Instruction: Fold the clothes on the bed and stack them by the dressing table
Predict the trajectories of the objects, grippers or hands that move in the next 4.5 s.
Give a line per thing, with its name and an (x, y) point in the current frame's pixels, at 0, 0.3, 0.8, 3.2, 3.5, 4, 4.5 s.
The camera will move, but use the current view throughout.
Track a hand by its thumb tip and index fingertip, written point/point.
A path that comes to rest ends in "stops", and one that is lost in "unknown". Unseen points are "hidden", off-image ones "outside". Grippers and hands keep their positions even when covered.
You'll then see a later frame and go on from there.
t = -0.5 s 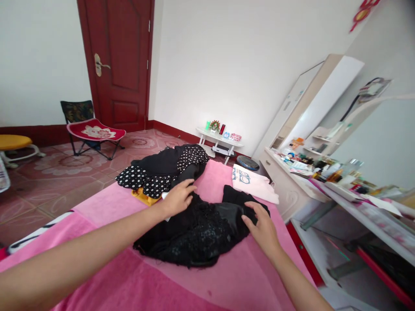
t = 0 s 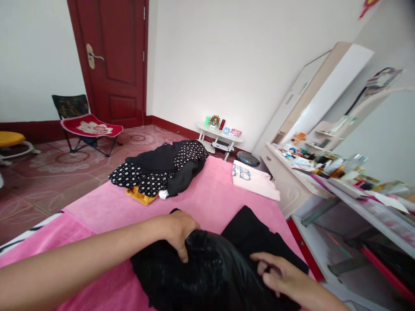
black garment with leather-like trim: (217, 268) (214, 277) (231, 217) (213, 252) (220, 251) (183, 225) (186, 208)
left hand: (183, 265)/(200, 236) (181, 264)/(190, 250) (142, 210)/(159, 202) outside (189, 259)/(180, 254) (148, 193)/(147, 186) (180, 234)/(184, 200)
right hand: (264, 277)/(253, 257) (273, 273)/(271, 272) (336, 245)/(335, 256) (277, 259)/(275, 246) (291, 234)/(296, 236) (253, 200)/(255, 201) (210, 190)/(218, 174)

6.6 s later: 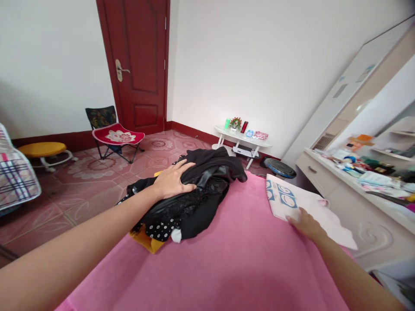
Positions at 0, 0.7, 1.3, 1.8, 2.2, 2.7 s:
black garment with leather-like trim: (198, 175) (187, 187) stops
pale pink sweatshirt with smiley print: (306, 209) (341, 236) outside hidden hidden outside
left hand: (196, 186)/(195, 164) (197, 188)/(195, 165) (233, 281)/(248, 259) outside outside outside/(245, 301)
right hand: (289, 213)/(297, 207) (319, 244)/(329, 255) outside outside unknown

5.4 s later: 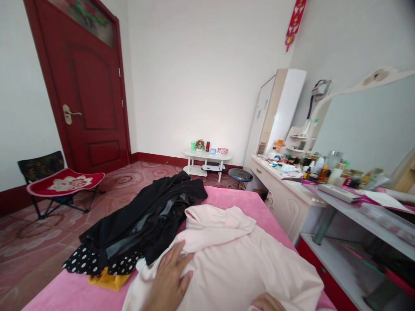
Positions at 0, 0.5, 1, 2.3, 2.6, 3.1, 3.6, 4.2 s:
pale pink sweatshirt with smiley print: (230, 263) (227, 261) (211, 273) outside outside outside (235, 266) (235, 265)
left hand: (187, 269)/(193, 254) (185, 270)/(191, 253) (182, 272)/(189, 257) outside outside (62, 221)/(106, 217) (188, 169)/(185, 169) outside/(226, 293)

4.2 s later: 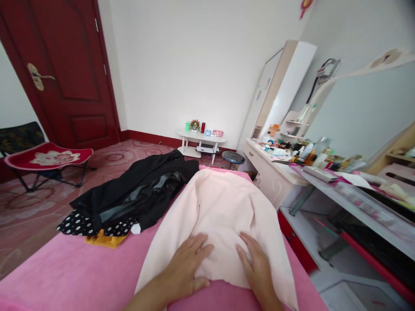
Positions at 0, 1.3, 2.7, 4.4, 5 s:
pale pink sweatshirt with smiley print: (222, 229) (221, 224) (215, 213) hidden (213, 215)
left hand: (208, 290)/(212, 249) (167, 181)/(179, 171) (143, 251)/(164, 242) (184, 276)/(200, 246) (171, 274)/(191, 247)
right hand: (240, 248)/(240, 236) (240, 248)/(239, 238) (277, 280)/(262, 248) unknown

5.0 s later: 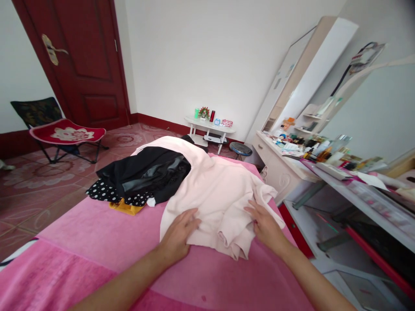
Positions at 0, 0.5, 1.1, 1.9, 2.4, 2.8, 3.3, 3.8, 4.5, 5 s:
pale pink sweatshirt with smiley print: (217, 200) (215, 202) (222, 208) (222, 231) (219, 223) stops
left hand: (183, 241)/(201, 223) (157, 231)/(171, 229) (162, 242)/(176, 238) (139, 252)/(140, 259) (208, 198)/(215, 193) (215, 173)/(214, 172) (212, 173)/(209, 168) (221, 184)/(218, 176) (208, 206)/(201, 191) (195, 201)/(192, 199)
right hand: (258, 224)/(244, 208) (235, 236)/(223, 223) (275, 272)/(273, 250) outside (252, 218)/(245, 213) (236, 180)/(235, 177) (246, 183)/(249, 179) (228, 183)/(231, 177) (237, 208)/(241, 198) (223, 209)/(226, 200)

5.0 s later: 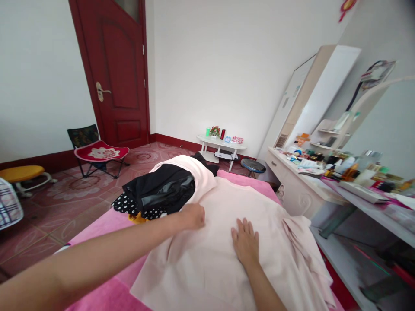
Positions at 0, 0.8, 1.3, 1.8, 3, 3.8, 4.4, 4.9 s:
pale pink sweatshirt with smiley print: (224, 246) (224, 244) (237, 257) (227, 257) (244, 237) (246, 223) (236, 203) (236, 203)
left hand: (206, 219)/(203, 216) (193, 150)/(192, 151) (216, 241)/(229, 227) (169, 251)/(171, 236) (225, 223)/(222, 208) (226, 222)/(224, 209) (226, 221)/(222, 208) (226, 222)/(220, 207)
right hand: (234, 229)/(238, 220) (233, 228)/(230, 224) (232, 232)/(227, 226) (232, 226)/(227, 213) (250, 201)/(247, 195) (261, 198)/(263, 200) (220, 187)/(222, 182) (215, 188)/(218, 183)

